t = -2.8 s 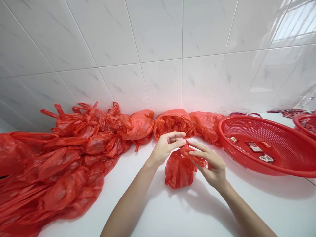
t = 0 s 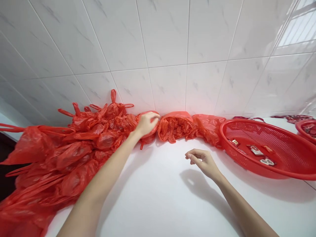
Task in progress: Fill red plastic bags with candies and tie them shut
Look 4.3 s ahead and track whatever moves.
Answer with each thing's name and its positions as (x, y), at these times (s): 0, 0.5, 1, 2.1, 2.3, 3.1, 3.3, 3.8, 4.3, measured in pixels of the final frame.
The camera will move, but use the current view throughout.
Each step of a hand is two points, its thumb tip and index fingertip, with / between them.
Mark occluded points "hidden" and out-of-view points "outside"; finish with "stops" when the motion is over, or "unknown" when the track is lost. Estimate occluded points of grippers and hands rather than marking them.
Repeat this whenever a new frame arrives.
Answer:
red plastic bag: hidden (173, 131) (175, 144) (182, 148) (183, 152) (193, 154) (196, 155) (192, 155) (188, 149)
left hand: (159, 122)/(158, 119) (181, 133)/(178, 127) (177, 131)/(175, 128) (168, 137)/(169, 139) (179, 152)/(180, 154) (180, 154)/(186, 156) (188, 163)/(197, 163) (182, 155)/(188, 149) (169, 155)/(171, 150)
right hand: (187, 154)/(186, 160) (188, 162)/(188, 167) (193, 152)/(190, 144) (204, 149)/(203, 148) (201, 151)/(201, 148) (208, 150)/(208, 144) (206, 152)/(206, 146) (203, 153)/(201, 148) (212, 146)/(212, 138)

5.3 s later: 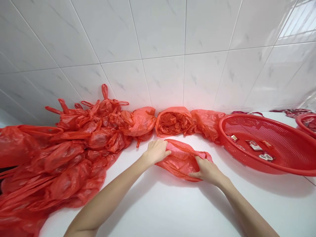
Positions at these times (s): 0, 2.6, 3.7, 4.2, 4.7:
red plastic bag: (183, 160) (189, 158) (180, 161) stops
handful of wrapped candies: (259, 149) (238, 140) (177, 163) (179, 164) (176, 161)
left hand: (168, 152)/(165, 150) (170, 166)/(172, 155) (163, 169)/(166, 149) (162, 170)/(167, 148) (167, 167)/(169, 155)
right hand: (190, 173)/(195, 169) (236, 140)/(231, 144) (185, 155)/(176, 162) (196, 170)/(182, 157) (181, 160)/(180, 160)

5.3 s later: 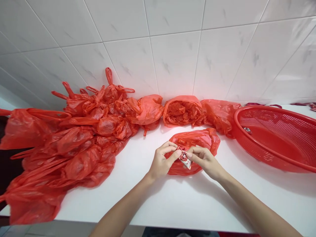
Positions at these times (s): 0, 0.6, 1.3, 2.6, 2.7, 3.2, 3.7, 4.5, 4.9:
red plastic bag: (194, 151) (194, 151) (194, 151) (190, 154) (190, 153) (190, 147) (184, 158) (191, 155) (195, 162)
handful of wrapped candies: (185, 158) (186, 163) (187, 163) (191, 154) (191, 154) (193, 146) hidden hidden hidden
left hand: (181, 150)/(181, 158) (184, 152)/(184, 158) (185, 155)/(184, 159) (163, 168)/(168, 153) (163, 169)/(169, 155) (153, 133)/(159, 131) (181, 106)/(187, 103) (186, 98)/(182, 94) (194, 116)/(197, 105)
right hand: (186, 153)/(187, 163) (183, 164)/(189, 168) (183, 161)/(188, 167) (215, 142)/(213, 137) (214, 142)/(211, 140) (224, 126)/(225, 129) (205, 116)/(208, 121) (202, 116)/(195, 122) (190, 135)/(185, 131)

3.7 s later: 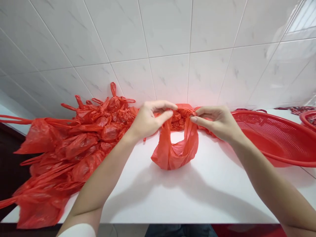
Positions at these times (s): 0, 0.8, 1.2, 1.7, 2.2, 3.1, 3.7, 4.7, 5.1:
red plastic bag: (175, 148) (182, 147) (185, 153) (183, 150) (186, 151) (181, 151) (180, 149) (185, 161) (113, 88)
left hand: (173, 111)/(177, 108) (176, 105)/(174, 102) (183, 117)/(185, 110) (183, 120)/(183, 115) (181, 142)/(186, 142) (182, 128)/(186, 133) (167, 126)/(163, 130) (182, 146)/(185, 151) (96, 79)/(102, 83)
right hand: (190, 118)/(193, 121) (190, 119)/(186, 124) (182, 134)/(178, 131) (183, 121)/(191, 135) (181, 124)/(178, 134) (186, 128)/(179, 129) (191, 148)/(185, 149) (185, 140)/(183, 143) (202, 147)/(200, 148)

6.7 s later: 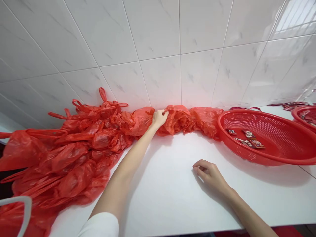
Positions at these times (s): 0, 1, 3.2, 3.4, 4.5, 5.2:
red plastic bag: (167, 120) (188, 144) (187, 155) (190, 155) (195, 152) (197, 150)
left hand: (167, 113)/(167, 117) (160, 138)/(160, 137) (168, 157)/(178, 151) (174, 154)/(175, 156) (172, 157)/(174, 148) (172, 155)/(174, 148)
right hand: (195, 167)/(193, 171) (211, 144)/(209, 142) (198, 163)/(188, 145) (198, 164)/(187, 147) unknown

